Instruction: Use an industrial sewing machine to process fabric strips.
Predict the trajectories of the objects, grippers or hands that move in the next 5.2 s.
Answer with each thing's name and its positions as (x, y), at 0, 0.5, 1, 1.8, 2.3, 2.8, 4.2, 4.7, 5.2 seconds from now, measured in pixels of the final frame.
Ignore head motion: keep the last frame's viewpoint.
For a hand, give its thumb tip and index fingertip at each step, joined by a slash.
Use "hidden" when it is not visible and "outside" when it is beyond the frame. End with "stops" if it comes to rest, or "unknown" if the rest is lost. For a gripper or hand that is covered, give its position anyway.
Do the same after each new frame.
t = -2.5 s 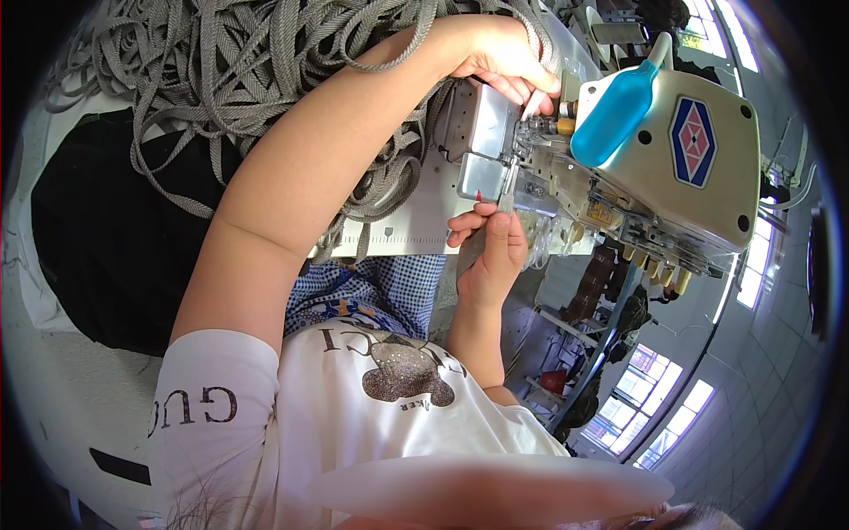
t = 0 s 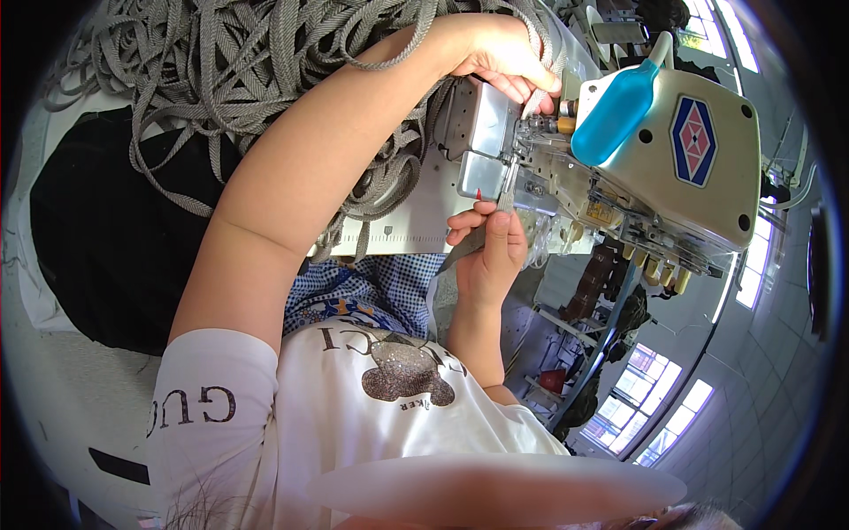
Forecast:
left hand: (559, 89)/(551, 94) (559, 89)/(551, 95) (553, 79)/(557, 87) (557, 90)/(543, 100) (547, 97)/(525, 95) (543, 93)/(520, 89) (539, 70)/(515, 75) (557, 106)/(536, 102) (555, 118)/(541, 112)

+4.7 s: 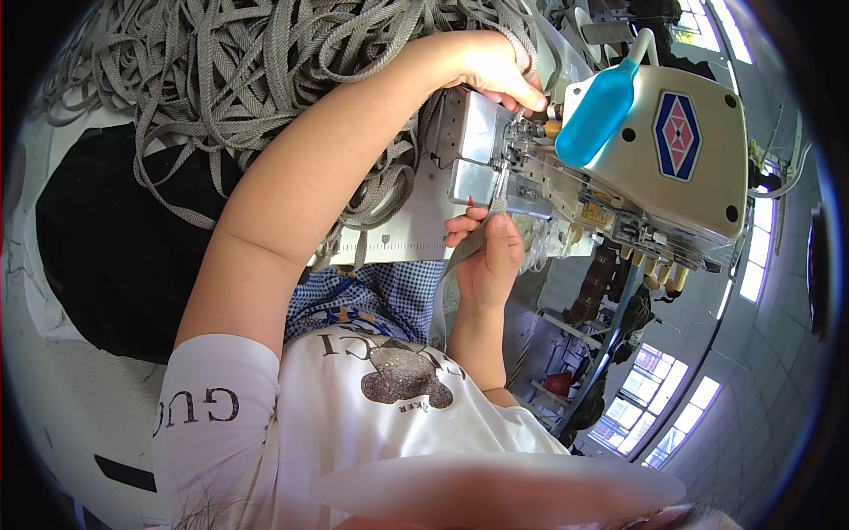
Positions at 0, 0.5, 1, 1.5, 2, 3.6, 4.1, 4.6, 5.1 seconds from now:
left hand: (547, 110)/(526, 107) (544, 122)/(531, 117) (538, 120)/(517, 110) (532, 123)/(501, 104) (536, 114)/(528, 109) (543, 100)/(532, 108) stops

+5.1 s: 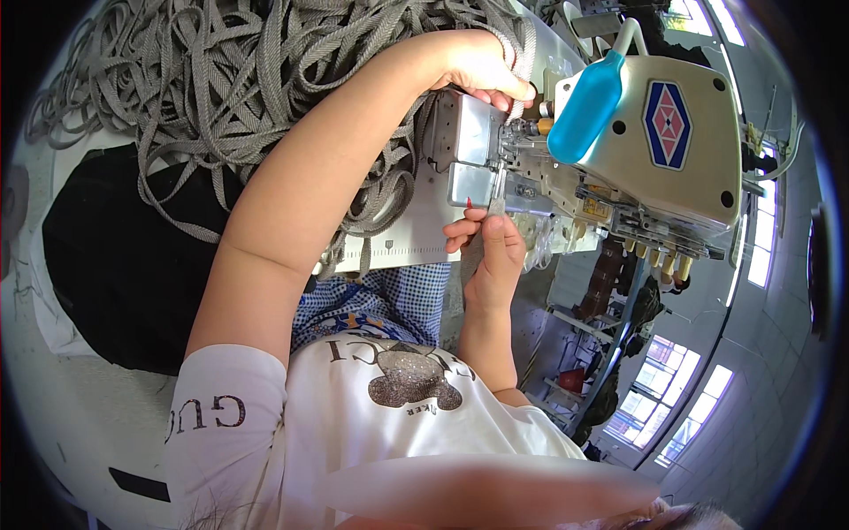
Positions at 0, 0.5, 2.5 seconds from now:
left hand: (536, 98)/(524, 104) (541, 81)/(524, 95) (533, 93)/(526, 102)

